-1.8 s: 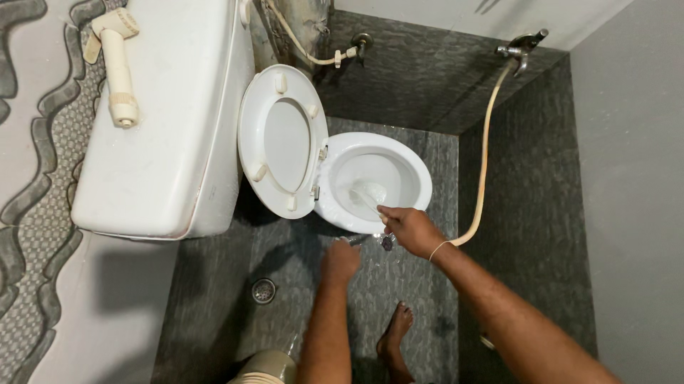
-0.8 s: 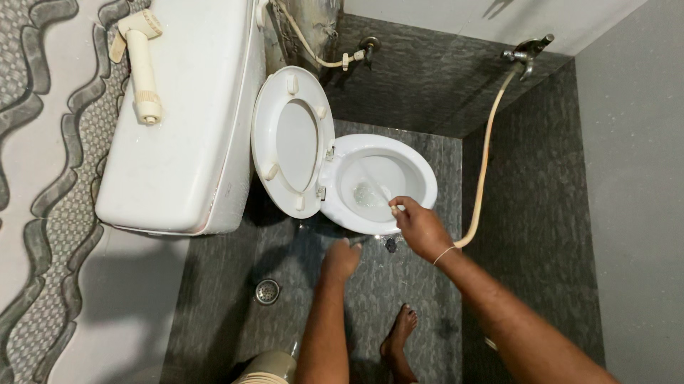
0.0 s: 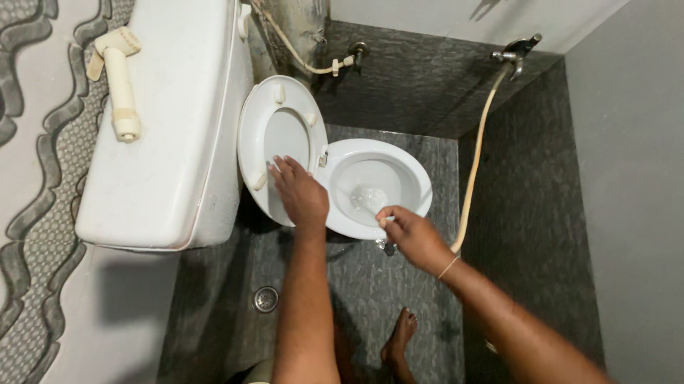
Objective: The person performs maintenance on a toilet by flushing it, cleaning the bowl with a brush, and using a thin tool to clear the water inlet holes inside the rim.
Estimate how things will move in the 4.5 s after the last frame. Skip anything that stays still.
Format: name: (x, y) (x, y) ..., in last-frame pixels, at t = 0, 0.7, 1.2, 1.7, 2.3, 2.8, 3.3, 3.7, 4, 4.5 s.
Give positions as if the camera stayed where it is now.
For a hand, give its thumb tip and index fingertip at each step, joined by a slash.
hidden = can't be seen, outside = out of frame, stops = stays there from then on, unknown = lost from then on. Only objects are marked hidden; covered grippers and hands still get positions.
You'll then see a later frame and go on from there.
beige water hose: (472, 176) (473, 171) (467, 172) (467, 157) (465, 149) (465, 151) (472, 153) (470, 152) (471, 153) (465, 164)
left hand: (307, 176)/(286, 159) (314, 173)/(314, 174) (298, 194)/(295, 192) (288, 188)/(290, 181) (287, 186)/(276, 168) (290, 187)/(276, 170) (294, 188)/(279, 169) (293, 190)/(278, 173) (280, 185)/(278, 169) (296, 219)/(294, 219)
right hand: (383, 223)/(381, 221) (379, 214)/(376, 213) (369, 218)/(363, 216) (373, 172)/(369, 174) (377, 163)/(372, 164) (374, 160)/(371, 162) (392, 170)/(390, 174) (394, 171)/(390, 174) (398, 171)/(393, 173) (360, 229)/(357, 227)

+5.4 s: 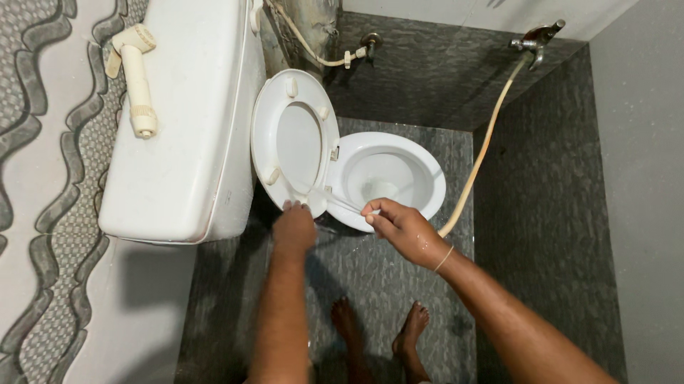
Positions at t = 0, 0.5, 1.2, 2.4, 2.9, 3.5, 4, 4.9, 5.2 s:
beige water hose: (481, 158) (479, 154) (484, 154) (485, 150) (493, 146) (490, 141) (503, 145) (526, 172) (519, 171)
white toilet seat ring: (296, 143) (296, 143) (296, 143) (300, 150) (305, 148) (322, 142) (384, 164) (404, 189) (396, 182)
left hand: (307, 222)/(304, 210) (313, 224)/(302, 209) (306, 209)/(298, 210) (280, 163)/(267, 131) (274, 150)/(261, 116) (310, 154)/(300, 120) (411, 204)/(418, 179) (448, 240)/(435, 220) (435, 244)/(428, 219)
right hand: (370, 220)/(365, 218) (361, 215)/(356, 214) (359, 207)/(355, 206) (382, 180)/(378, 179) (386, 181)/(382, 180) (400, 167)/(394, 166) (416, 173)/(408, 169) (487, 214)/(487, 208) (474, 232)/(471, 225)

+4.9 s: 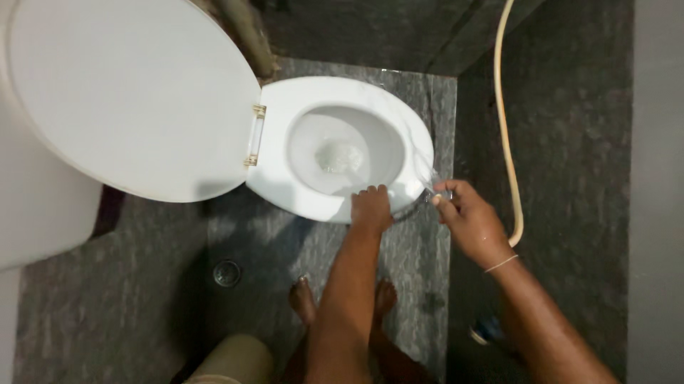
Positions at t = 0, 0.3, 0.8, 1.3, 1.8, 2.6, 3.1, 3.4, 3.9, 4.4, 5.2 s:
beige water hose: (506, 139) (495, 136) (509, 112) (494, 114) (479, 113) (487, 116) (500, 123) (508, 124) (488, 124) (530, 139) (544, 144)
white toilet seat ring: (342, 148) (333, 137) (333, 137) (333, 137) (333, 137) (333, 137) (333, 137) (333, 137) (333, 137) (333, 137) hidden
white oval toilet lid: (134, 94) (134, 94) (134, 94) (134, 94) (134, 94) (110, 41) (131, 49) (139, 50) (164, 58) (272, 99) (344, 137)
left hand: (391, 222)/(379, 194) (377, 225)/(372, 191) (281, 234)/(269, 227) (50, 62)/(1, 1) (75, 101)/(13, 26) (50, 34)/outside (56, 14)/outside (46, 16)/outside (45, 0)/outside (319, 150)/(338, 84) (398, 182)/(402, 159)
right hand: (437, 198)/(440, 188) (417, 222)/(416, 210) (418, 201)/(419, 200) (401, 200)/(401, 193) (380, 195)/(381, 192) (374, 214)/(377, 209) (382, 223)/(382, 222) (379, 232)/(379, 232) (361, 224)/(362, 223) (450, 236)/(448, 235) (453, 270)/(447, 267)

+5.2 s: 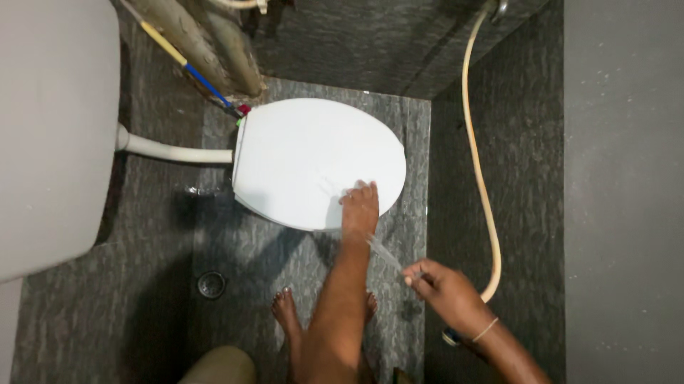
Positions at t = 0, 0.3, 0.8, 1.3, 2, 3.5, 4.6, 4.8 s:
beige water hose: (478, 171) (473, 174) (427, 171) (363, 161) (361, 159) (417, 135) outside outside
left hand: (369, 202)/(371, 181) (352, 207)/(350, 200) (236, 159)/(265, 188) (180, 174)/(216, 171) (122, 212)/(131, 205) (228, 133)/(223, 115) (514, 143)/(492, 144) (503, 150)/(491, 136)
right hand: (409, 283)/(406, 279) (393, 292)/(389, 289) (291, 299)/(296, 290) (232, 267)/(243, 256) (238, 216)/(258, 209) (265, 191)/(278, 193) (618, 238)/(613, 197) (637, 233)/(643, 208)

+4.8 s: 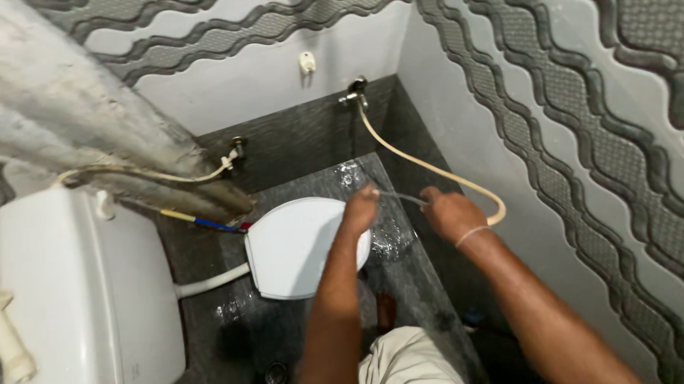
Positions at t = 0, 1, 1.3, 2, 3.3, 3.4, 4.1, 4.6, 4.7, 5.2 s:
beige water hose: (438, 172) (370, 161) (347, 186) (287, 220) (213, 243) (207, 247) (238, 245) (257, 248) (255, 246) (242, 249)
left hand: (377, 192)/(372, 185) (308, 222)/(305, 210) (236, 267)/(234, 258) (103, 330)/(80, 306) (62, 346)/(36, 315) (62, 347)/(36, 319) outside/(45, 378) outside outside outside
right hand: (424, 209)/(427, 195) (348, 206)/(349, 201) (271, 234)/(273, 233) (163, 273)/(156, 252) (107, 324)/(107, 314) (100, 322)/(102, 315) (135, 364)/(144, 361) (162, 364)/(166, 362) (166, 374)/(171, 371) (147, 368)/(149, 368)

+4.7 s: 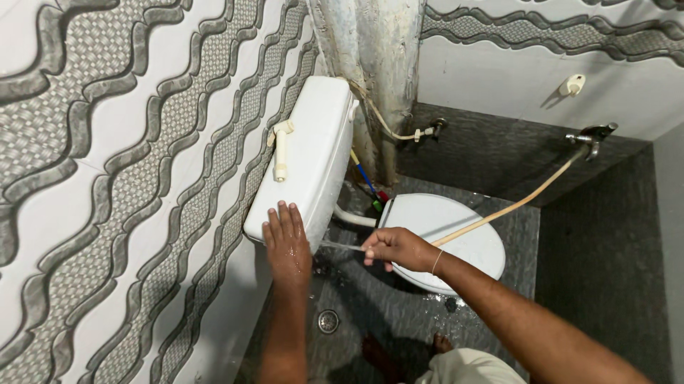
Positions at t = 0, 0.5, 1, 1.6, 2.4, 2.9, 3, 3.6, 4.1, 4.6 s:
beige water hose: (509, 209) (507, 204) (506, 210) (538, 218) (541, 237) (567, 228) (581, 223) (594, 257) (603, 237) (579, 222)
left hand: (300, 235)/(289, 204) (307, 242)/(297, 209) (303, 237)/(296, 210) (368, 228)/(366, 206) (395, 197)/(411, 197) (482, 226)/(495, 234) (500, 221)/(509, 239) (602, 220)/(604, 243) (595, 251)/(593, 255) (559, 239)/(562, 228)
right hand: (369, 251)/(366, 253) (366, 237)/(360, 239) (372, 231)/(370, 231) (416, 232)/(408, 237) (415, 255)/(407, 252) (518, 185)/(500, 184) (540, 182)/(520, 178) (619, 184)/(601, 173) outside (624, 170)/(599, 163)

